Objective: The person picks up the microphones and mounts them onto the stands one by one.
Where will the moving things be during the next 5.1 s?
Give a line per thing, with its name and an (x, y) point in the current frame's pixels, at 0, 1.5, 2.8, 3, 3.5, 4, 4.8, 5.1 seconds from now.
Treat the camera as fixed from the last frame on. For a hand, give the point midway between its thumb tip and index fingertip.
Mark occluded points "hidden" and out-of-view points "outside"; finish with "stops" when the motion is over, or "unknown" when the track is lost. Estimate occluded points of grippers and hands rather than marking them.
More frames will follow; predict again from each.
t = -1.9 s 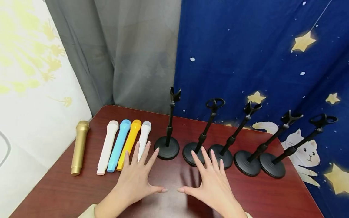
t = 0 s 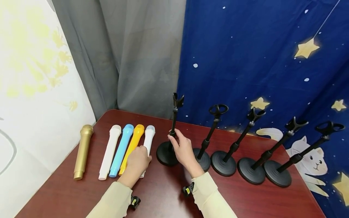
white microphone: (147, 148) (152, 111) (178, 92) (178, 96) (179, 97) (178, 97) (179, 101) (179, 100)
black microphone stand with U-shaped clip: (173, 133) (174, 142) stops
left hand: (144, 156) (152, 113) (183, 96) (185, 99) (185, 102) (185, 102) (186, 107) (186, 107)
right hand: (165, 134) (166, 143) stops

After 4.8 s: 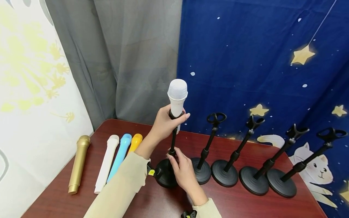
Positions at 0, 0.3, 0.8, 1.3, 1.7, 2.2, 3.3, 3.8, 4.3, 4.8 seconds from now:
white microphone: (177, 109) (177, 109) (175, 110) (175, 110) (173, 129) stops
black microphone stand with U-shaped clip: (172, 151) (172, 151) (171, 152) (171, 156) (171, 156) (171, 155) (171, 155) (171, 160) stops
left hand: (183, 115) (183, 115) (182, 117) (170, 117) (163, 137) (175, 156) stops
right hand: (165, 154) (164, 154) (164, 155) (163, 164) (163, 173) (163, 175) unknown

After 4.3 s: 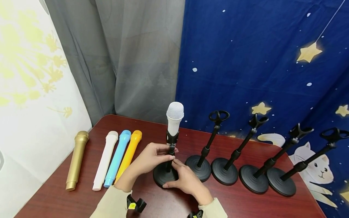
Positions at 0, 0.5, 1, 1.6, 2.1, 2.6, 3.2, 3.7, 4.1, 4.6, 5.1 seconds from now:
white microphone: (173, 127) (173, 127) (173, 127) (173, 127) (173, 127) (173, 127) (174, 127) (174, 127) (175, 121) (176, 111) (177, 108)
black microphone stand with U-shaped clip: (171, 158) (171, 158) (171, 157) (171, 157) (171, 157) (171, 157) (170, 159) (170, 158) (171, 151) (172, 139) (173, 136)
left hand: (172, 154) (173, 153) (171, 155) (173, 155) (171, 155) (172, 155) (159, 175) (161, 179) (162, 173) (164, 160) (165, 153)
right hand: (164, 172) (163, 172) (161, 172) (163, 172) (161, 173) (162, 173) (165, 175) (166, 176) (165, 169) (167, 157) (168, 152)

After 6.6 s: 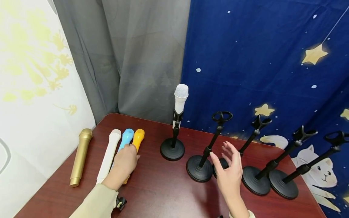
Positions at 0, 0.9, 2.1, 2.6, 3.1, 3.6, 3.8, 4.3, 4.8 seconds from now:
yellow microphone: (136, 147) (136, 156) (151, 144) (160, 139) (167, 127) (178, 111) (185, 106) (197, 117) (195, 120)
black microphone stand with ring clip: (208, 151) (207, 150) (205, 155) (201, 160) (195, 165) (188, 166) (186, 166) stops
left hand: (132, 154) (136, 155) (149, 145) (161, 141) (173, 130) (186, 116) (192, 109) (205, 125) (204, 128)
right hand: (216, 148) (199, 150) (196, 157) (192, 162) (185, 167) (179, 169) (176, 169) stops

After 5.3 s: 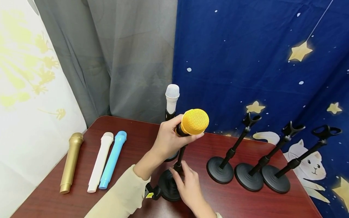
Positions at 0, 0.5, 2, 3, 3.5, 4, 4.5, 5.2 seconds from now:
yellow microphone: (186, 128) (186, 121) (181, 141) stops
left hand: (195, 129) (193, 124) (164, 150) (180, 167) stops
right hand: (169, 169) (169, 170) (167, 184) (169, 191) (169, 192) (167, 189) stops

